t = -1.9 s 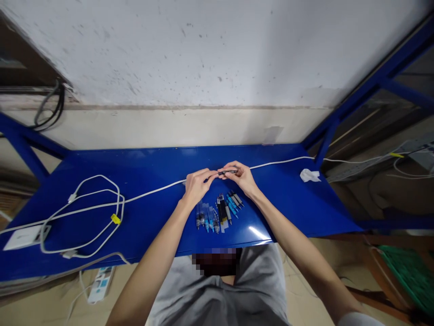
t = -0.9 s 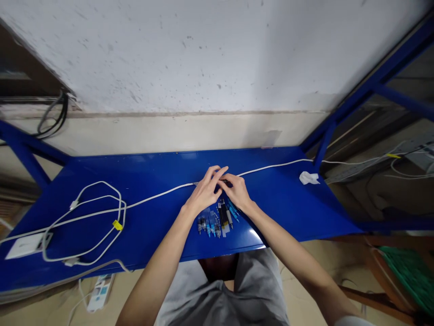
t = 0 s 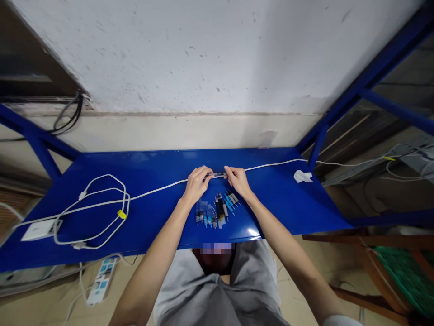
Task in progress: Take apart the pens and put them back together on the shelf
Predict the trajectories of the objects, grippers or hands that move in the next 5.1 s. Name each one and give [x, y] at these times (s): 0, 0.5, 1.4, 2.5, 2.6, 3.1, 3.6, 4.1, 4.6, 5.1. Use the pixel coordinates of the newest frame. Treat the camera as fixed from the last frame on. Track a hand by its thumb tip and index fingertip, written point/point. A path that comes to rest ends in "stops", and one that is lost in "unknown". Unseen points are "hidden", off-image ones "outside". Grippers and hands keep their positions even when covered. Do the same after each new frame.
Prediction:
clear pen barrel: [197, 212] [197, 212] [197, 212] [197, 212] [197, 212] [197, 212] [197, 212] [193, 209] [190, 179] [201, 170]
left hand: [213, 174]/[213, 174] [213, 175]/[214, 174] [215, 176]/[214, 176] [214, 178]/[213, 179] [214, 179]/[213, 179] [213, 180]/[213, 179] [211, 176]/[211, 178] [196, 197]/[193, 197] [194, 173]/[198, 172] [208, 168]/[212, 164]
right hand: [224, 168]/[224, 178] [220, 173]/[221, 180] [221, 171]/[225, 181] [220, 179]/[224, 184] [220, 179]/[224, 184] [219, 181]/[221, 180] [222, 180]/[221, 179] [223, 178]/[221, 176] [234, 172]/[229, 170] [223, 221]/[220, 197]

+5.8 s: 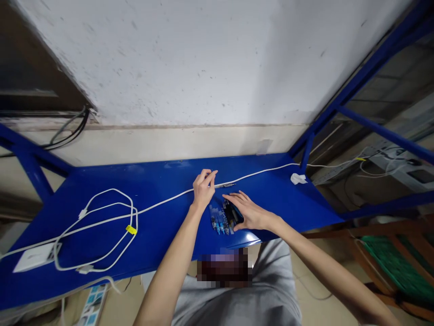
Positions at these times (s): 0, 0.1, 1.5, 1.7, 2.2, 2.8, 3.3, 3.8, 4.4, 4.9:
clear pen barrel: [209, 179] [210, 179] [226, 180] [224, 183] [225, 185] [227, 187] [223, 185] [223, 184] [224, 185] [222, 181]
thin pen refill: hidden hidden [230, 171] [229, 172] [231, 171] [233, 171] [224, 178] stops
left hand: [213, 176]/[218, 172] [214, 176]/[218, 172] [224, 183]/[226, 181] [224, 183]/[225, 182] [224, 182]/[226, 180] [226, 184]/[230, 180] [221, 180]/[223, 177] [219, 182]/[225, 178] [224, 183]/[224, 181] [223, 183]/[224, 179]
right hand: [233, 234]/[222, 196] [233, 234]/[222, 197] [225, 182]/[226, 168] [225, 183]/[226, 169] [225, 182]/[227, 167] [229, 176]/[229, 165] [231, 176]/[227, 177] [227, 178]/[226, 181] stops

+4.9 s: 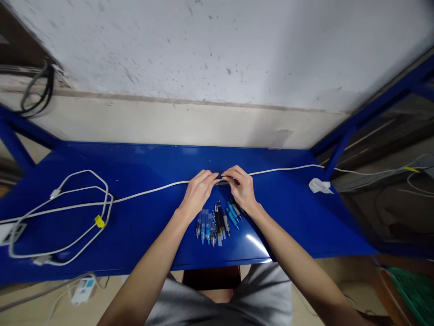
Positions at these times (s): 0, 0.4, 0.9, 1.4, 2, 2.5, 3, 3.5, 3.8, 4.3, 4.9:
clear pen barrel: [214, 178] [215, 178] [217, 179] [204, 171] [210, 173] [210, 173] [211, 173] [211, 175] [213, 178] [206, 183] [203, 184]
thin pen refill: [220, 176] [221, 177] [223, 177] [212, 169] [217, 171] [217, 171] [219, 172] [218, 175] [219, 177] hidden hidden
left hand: [219, 180]/[221, 175] [219, 180]/[223, 173] [218, 180]/[224, 177] [208, 172]/[211, 172] [212, 173]/[215, 173] [212, 173]/[215, 174] [213, 174]/[216, 175] [214, 175]/[217, 176] [216, 178]/[220, 175] [226, 186]/[223, 185] [221, 182]/[224, 178]
right hand: [226, 175]/[221, 177] [225, 177]/[221, 178] [222, 178]/[222, 180] [214, 211]/[212, 207] [213, 212]/[212, 209] [224, 178]/[226, 176] [226, 173]/[226, 172] [224, 175]/[223, 175] [223, 178]/[222, 177] [224, 182]/[228, 187] [224, 180]/[224, 188]

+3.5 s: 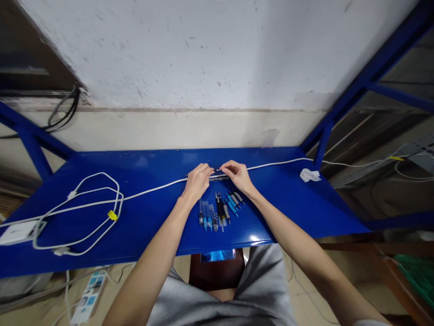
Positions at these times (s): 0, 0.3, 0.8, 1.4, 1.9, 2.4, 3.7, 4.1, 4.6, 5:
clear pen barrel: [210, 171] [212, 173] [206, 177] [204, 178] [204, 177] [205, 177] [200, 178] [201, 179] stops
gray pen grip tip: [238, 197] [238, 197] [238, 197] [238, 197] [238, 197] [238, 197] [238, 197] [238, 197] [234, 172] [229, 170]
left hand: [213, 171]/[215, 172] [215, 172]/[218, 171] [224, 178]/[221, 178] [219, 176]/[222, 173] [221, 177]/[221, 178] [221, 176]/[221, 178] [217, 173]/[218, 173] [217, 174]/[219, 174] [219, 175]/[220, 178] [220, 175]/[221, 178]
right hand: [222, 169]/[221, 170] [220, 171]/[220, 171] [221, 174]/[226, 179] [222, 172]/[223, 181] [222, 171]/[226, 183] [222, 172]/[224, 182] [230, 176]/[228, 173] [240, 212]/[229, 192] [235, 158]/[229, 175] [228, 165]/[226, 171]

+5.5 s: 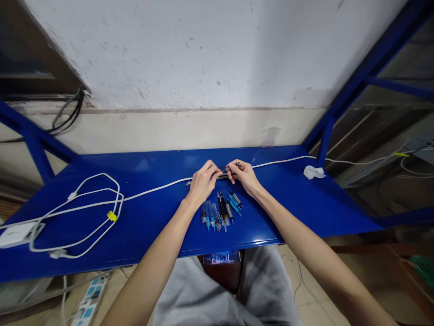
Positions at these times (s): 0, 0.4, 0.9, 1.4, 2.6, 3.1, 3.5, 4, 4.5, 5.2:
clear pen barrel: [206, 179] [212, 178] [215, 173] [222, 172] [220, 176] [215, 180] [216, 177] stops
clear pen barrel: [203, 214] [203, 214] [203, 214] [203, 214] [203, 214] [203, 214] [203, 214] [204, 211] [205, 173] [202, 171]
left hand: [221, 172]/[221, 174] [220, 180]/[230, 165] [221, 180]/[227, 154] [223, 174]/[221, 173] [223, 176]/[222, 176] [220, 183]/[219, 181] [217, 179]/[218, 177] [202, 199]/[201, 199] [205, 174]/[207, 171] [207, 167]/[213, 159]
right hand: [229, 164]/[228, 168] [220, 176]/[220, 178] [219, 175]/[219, 177] [226, 168]/[229, 173] [225, 170]/[229, 180] [221, 182]/[222, 181] [222, 181]/[220, 178] [231, 171]/[223, 170] [232, 170]/[224, 170] [223, 210]/[210, 173]

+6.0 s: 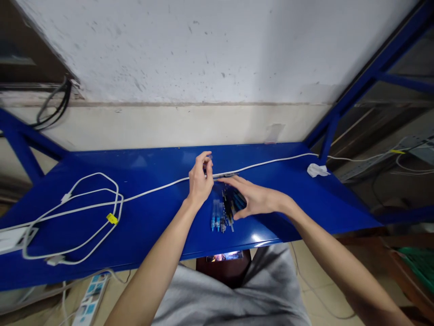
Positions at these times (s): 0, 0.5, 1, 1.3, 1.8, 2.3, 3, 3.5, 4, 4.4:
clear pen barrel: [207, 164] [215, 171] [217, 173] [217, 174] [217, 174] [216, 174] [218, 172] [215, 171] [217, 172] [218, 176]
thin pen refill: hidden [230, 160] [231, 159] [231, 160] [230, 161] [229, 162] [234, 157] [225, 168] [225, 172] hidden
left hand: [210, 163]/[211, 154] [221, 169]/[223, 167] [220, 171]/[224, 173] [221, 171]/[225, 173] [221, 170]/[225, 173] [221, 171]/[225, 174] [223, 170]/[225, 171] [218, 170]/[222, 170] [219, 172]/[223, 173] [226, 177]/[225, 177]
right hand: [233, 219]/[217, 178] [223, 173]/[230, 151] [224, 171]/[229, 156] [224, 170]/[229, 157] [224, 170]/[230, 157] [224, 170]/[229, 158] [230, 165]/[233, 152] [236, 166]/[231, 157] [230, 167]/[226, 165] [226, 171]/[222, 165]

